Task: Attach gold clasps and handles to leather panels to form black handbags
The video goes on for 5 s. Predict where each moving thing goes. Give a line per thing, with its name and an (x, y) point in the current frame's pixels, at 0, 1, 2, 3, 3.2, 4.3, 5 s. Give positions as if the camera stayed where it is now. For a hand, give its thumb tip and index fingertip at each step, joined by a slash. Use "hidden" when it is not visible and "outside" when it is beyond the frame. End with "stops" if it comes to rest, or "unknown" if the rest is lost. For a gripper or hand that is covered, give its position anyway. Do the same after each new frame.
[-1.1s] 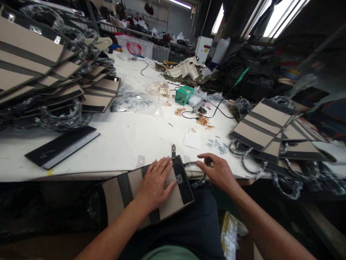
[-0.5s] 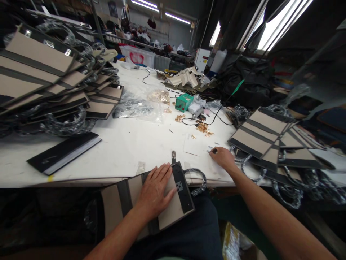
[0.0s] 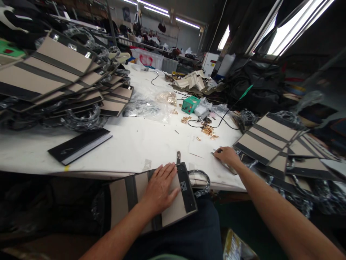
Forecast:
tape-wrapped metal hand tool: (219, 151) (185, 164) (188, 164) stops
small silver backing plate: (213, 153) (178, 168) (180, 170) stops
left hand: (177, 188)/(179, 169) (178, 189)/(178, 168) (178, 172)/(180, 171) stops
right hand: (216, 154)/(216, 156) (182, 168)/(180, 170) (184, 169)/(183, 170) stops

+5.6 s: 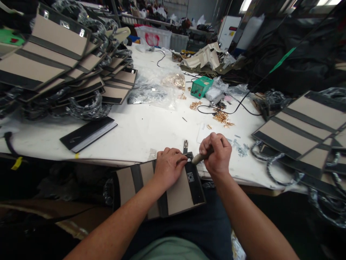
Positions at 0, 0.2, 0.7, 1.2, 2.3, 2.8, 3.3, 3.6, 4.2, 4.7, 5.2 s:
black and beige handbag panel with handles: (159, 188) (160, 189) (160, 187) (160, 193) (160, 194) (160, 194) (160, 196) (160, 194) (158, 197) (156, 194) (158, 191)
tape-wrapped metal hand tool: (202, 155) (199, 153) (190, 151) (199, 152) (187, 153) (186, 154) (193, 156) (197, 153) (206, 229) (202, 226) (213, 232)
left hand: (185, 161)/(187, 161) (186, 160)/(187, 160) (186, 159)/(186, 160) (183, 157)/(176, 162) (181, 157)/(177, 161) (182, 158)/(177, 161) (182, 157)/(178, 161) (182, 157)/(177, 160) (182, 157)/(177, 159) (194, 220)/(195, 184) (190, 218)/(196, 182)
right hand: (214, 133)/(215, 146) (214, 131)/(213, 143) (196, 132)/(199, 144) (193, 142)/(195, 153) (180, 145)/(186, 159) (191, 142)/(194, 157) (190, 145)/(193, 159) (196, 144)/(199, 158) (201, 195)/(201, 195) (201, 192)/(204, 198) (213, 195)/(213, 200)

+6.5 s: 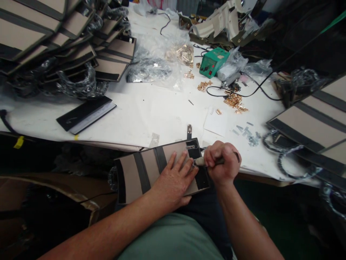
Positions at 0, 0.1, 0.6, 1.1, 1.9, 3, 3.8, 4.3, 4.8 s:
black and beige handbag panel with handles: (161, 173) (160, 175) (158, 176) (158, 176) (158, 175) (136, 237) (179, 186) (180, 165) (180, 163)
tape-wrapped metal hand tool: (208, 160) (203, 169) (195, 170) (203, 167) (227, 187) outside (223, 181) (215, 165) (211, 162)
left hand: (192, 199)/(199, 168) (192, 199)/(200, 166) (190, 200)/(198, 168) (190, 201)/(197, 171) (189, 200)/(197, 171) (108, 203)/(122, 174) (150, 165)/(161, 159) (161, 145)/(163, 146) (164, 150)/(175, 146)
right hand: (222, 147)/(216, 160) (192, 162)/(194, 172) (181, 165)/(185, 178) (207, 149)/(204, 166) (225, 174)/(222, 183) (213, 253)/(214, 232) (216, 152)/(207, 152) (205, 145)/(203, 151) (200, 142)/(200, 149)

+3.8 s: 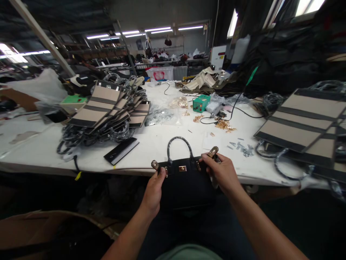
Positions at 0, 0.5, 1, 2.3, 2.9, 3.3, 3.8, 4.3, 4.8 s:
black and beige handbag panel with handles: (185, 183) (187, 174) (187, 174) (177, 175) (181, 174) stops
tape-wrapped metal hand tool: (214, 176) (213, 171) (210, 170) (190, 167) (187, 152) (184, 149) (175, 140) (187, 144) (181, 148)
left hand: (165, 168)/(172, 169) (171, 161)/(173, 163) (175, 166)/(181, 162) (177, 162)/(181, 161) (177, 160)/(181, 160) (176, 163)/(181, 160) (176, 164)/(180, 160) stops
right hand: (203, 155)/(201, 159) (201, 156)/(203, 162) (198, 155)/(201, 162) (186, 157)/(187, 155) (189, 156)/(188, 150) (186, 148)/(189, 148) (171, 142)/(173, 142) (185, 131)/(187, 132) (178, 136)/(180, 137)

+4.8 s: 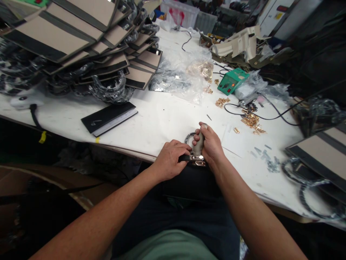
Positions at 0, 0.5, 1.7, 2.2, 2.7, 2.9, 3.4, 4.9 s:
black and beige handbag panel with handles: (190, 179) (191, 180) (192, 178) (197, 177) (198, 174) (197, 174) (196, 176) (189, 182)
tape-wrapped metal hand tool: (200, 142) (198, 141) (201, 140) (219, 168) (227, 161) (227, 160) (224, 138) (198, 139)
left hand: (185, 161)/(191, 159) (186, 160)/(191, 158) (187, 157)/(192, 156) (189, 155)/(193, 155) (189, 155)/(194, 154) (190, 156)/(194, 156) (189, 156)/(194, 156) (186, 157)/(191, 156)
right hand: (201, 124)/(201, 125) (200, 125)/(200, 125) (207, 121)/(204, 120) (213, 167)/(209, 164) (218, 161)/(221, 167) (218, 161)/(218, 162) (227, 118)/(223, 124) (191, 124)/(196, 133)

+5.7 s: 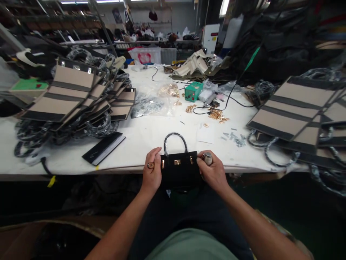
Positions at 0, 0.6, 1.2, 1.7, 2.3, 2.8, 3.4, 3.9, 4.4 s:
black and beige handbag panel with handles: (181, 172) (184, 184) (138, 219) hidden outside (221, 209) (207, 187) (209, 187) (205, 185)
tape-wrapped metal hand tool: (208, 160) (220, 176) (177, 231) (180, 247) (300, 183) (202, 161) (194, 151) (195, 150) (191, 168)
small silver backing plate: hidden hidden hidden hidden outside (169, 204) (173, 190) stops
left hand: (160, 154)/(163, 149) (153, 153)/(159, 150) outside/(55, 172) unknown
right hand: (198, 158)/(197, 158) (206, 174)/(205, 166) (146, 239)/(150, 194) unknown

